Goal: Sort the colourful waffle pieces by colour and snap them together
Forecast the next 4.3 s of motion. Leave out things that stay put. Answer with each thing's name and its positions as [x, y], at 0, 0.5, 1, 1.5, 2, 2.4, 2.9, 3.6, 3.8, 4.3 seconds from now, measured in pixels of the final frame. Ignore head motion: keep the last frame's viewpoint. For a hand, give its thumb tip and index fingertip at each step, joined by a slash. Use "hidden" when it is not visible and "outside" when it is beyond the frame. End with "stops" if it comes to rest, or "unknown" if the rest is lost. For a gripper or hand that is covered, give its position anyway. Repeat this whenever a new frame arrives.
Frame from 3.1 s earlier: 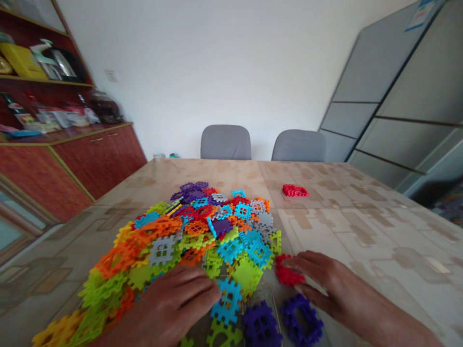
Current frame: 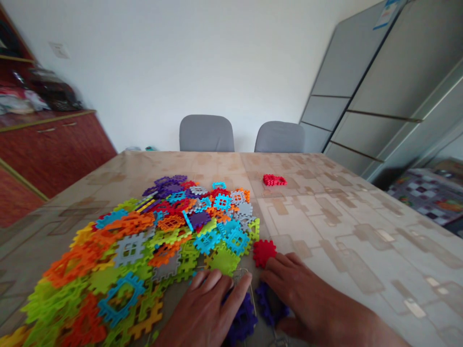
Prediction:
purple window-grid waffle piece stack: [242, 318] [248, 317] [273, 225] [283, 203] [281, 203] [285, 207] stops
purple open-frame waffle piece stack: [271, 305] [282, 301] [300, 216] [294, 204] [295, 203] [297, 206] stops
left hand: [227, 337]/[249, 278] [229, 310]/[252, 279] [272, 238]/[272, 214] [283, 206]/[281, 197] [284, 207]/[283, 198] [286, 211]/[285, 203] [284, 211]/[284, 204] [286, 210]/[285, 201] [286, 210]/[284, 203] [285, 212]/[283, 205]
right hand: [279, 337]/[259, 288] [289, 330]/[267, 291] [305, 226]/[293, 214] [296, 212]/[287, 201] [300, 211]/[287, 201] [303, 215]/[289, 205] [301, 218]/[289, 206] [307, 217]/[291, 201] stops

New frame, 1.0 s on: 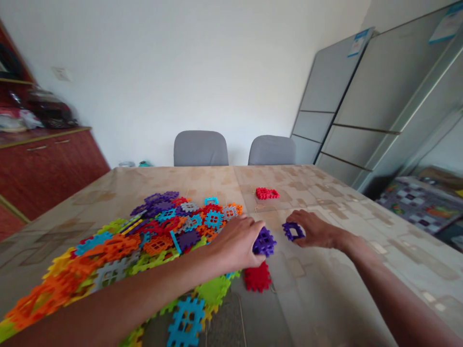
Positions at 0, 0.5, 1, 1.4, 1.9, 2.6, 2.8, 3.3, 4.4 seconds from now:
purple window-grid waffle piece stack: [264, 243] [276, 217] [273, 218] [278, 222] stops
purple open-frame waffle piece stack: [293, 231] [288, 217] stops
left hand: [264, 257]/[263, 231] [276, 220]/[274, 211] [276, 221]/[276, 212] [279, 226]/[278, 217] [277, 226]/[276, 218] [278, 225]/[277, 216] [279, 225]/[277, 217] [278, 227]/[276, 219] [275, 223]/[273, 217]
right hand: [298, 242]/[286, 229] [289, 226]/[281, 215] [294, 225]/[280, 215] [297, 229]/[283, 219] [295, 232]/[282, 220] [300, 231]/[284, 215] [299, 232]/[284, 218] [301, 230]/[284, 217] [288, 233]/[277, 218]

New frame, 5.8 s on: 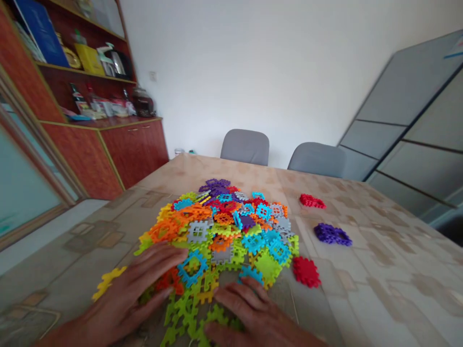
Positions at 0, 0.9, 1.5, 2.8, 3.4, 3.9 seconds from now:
blue window-grid waffle piece: [250, 277] [250, 277] [250, 277] [250, 277] [259, 281] [257, 286]
blue window-grid waffle piece: [254, 243] [254, 243] [254, 243] [254, 243] [272, 259] [282, 259]
left hand: [167, 284]/[181, 258] [181, 231]/[189, 207] [178, 235]/[187, 211] [232, 318]/[248, 317] [259, 311]/[260, 275] [248, 303]/[268, 264]
right hand: [223, 343]/[211, 325] [245, 282]/[235, 275] [234, 263]/[230, 264] [258, 251]/[261, 237] [280, 279]/[277, 259] [294, 273]/[284, 253]

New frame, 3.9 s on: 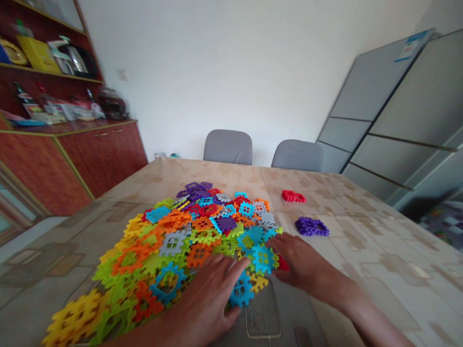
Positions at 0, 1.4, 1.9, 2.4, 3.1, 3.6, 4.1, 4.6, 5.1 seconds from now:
blue window-grid waffle piece: [240, 290] [256, 330] [256, 330] [258, 334] [252, 338] [252, 338] [252, 338] [252, 338] hidden
blue window-grid waffle piece: [262, 259] hidden [255, 321] [260, 321] [251, 331] [251, 331] [251, 331] [251, 331] [247, 330]
blue round-hole waffle piece: [168, 282] [168, 282] [168, 282] [168, 282] [168, 282] [168, 282] [173, 271] [248, 298] [287, 323]
left hand: [231, 310]/[251, 266] [228, 277]/[240, 287] [227, 281]/[235, 289] [229, 287]/[235, 293] [201, 237]/[212, 231] unknown

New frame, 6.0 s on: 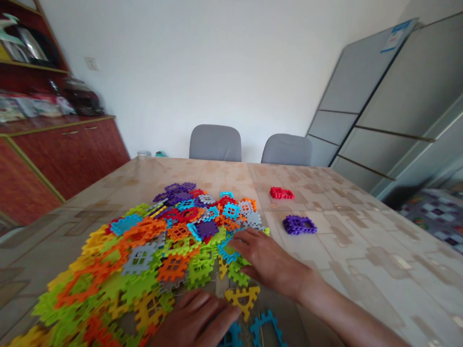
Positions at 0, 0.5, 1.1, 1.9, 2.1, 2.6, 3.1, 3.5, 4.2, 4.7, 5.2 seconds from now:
blue open-frame waffle piece: [230, 249] [246, 257] [269, 331] [269, 335] stops
blue window-grid waffle piece: [258, 242] [258, 242] [258, 242] [258, 242] [257, 244] [255, 235] [227, 334] [227, 338] stops
right hand: [241, 266]/[232, 252] [252, 254]/[240, 254] outside/[255, 308] [279, 290]/[263, 275] [274, 250]/[256, 242] [260, 238]/[252, 236] [239, 308]/[234, 312] [248, 294]/[243, 298] [237, 268]/[231, 262] [202, 231]/[203, 233] [202, 235]/[202, 238]

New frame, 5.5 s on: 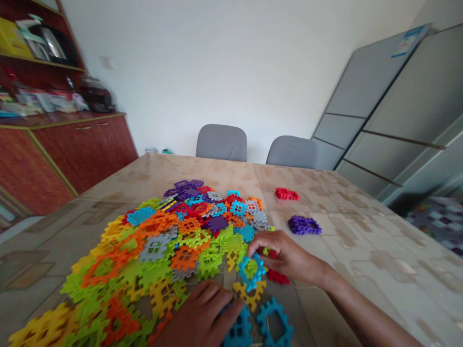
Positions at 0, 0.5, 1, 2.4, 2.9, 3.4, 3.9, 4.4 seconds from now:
blue open-frame waffle piece: [252, 271] [279, 320] [312, 312] [278, 318] [279, 321] [275, 324] [275, 315] [275, 315]
left hand: [236, 332]/[243, 305] outside/[243, 306] outside/[244, 306] outside/[245, 310] outside/[246, 308] outside/[245, 306] outside/[242, 298] [237, 210]/[245, 203]
right hand: [256, 256]/[249, 261] [278, 302]/[275, 307] [310, 307]/[291, 311] [281, 344]/[268, 287] outside/[262, 299] outside/[258, 304] outside/[262, 302] [278, 301]/[262, 285]

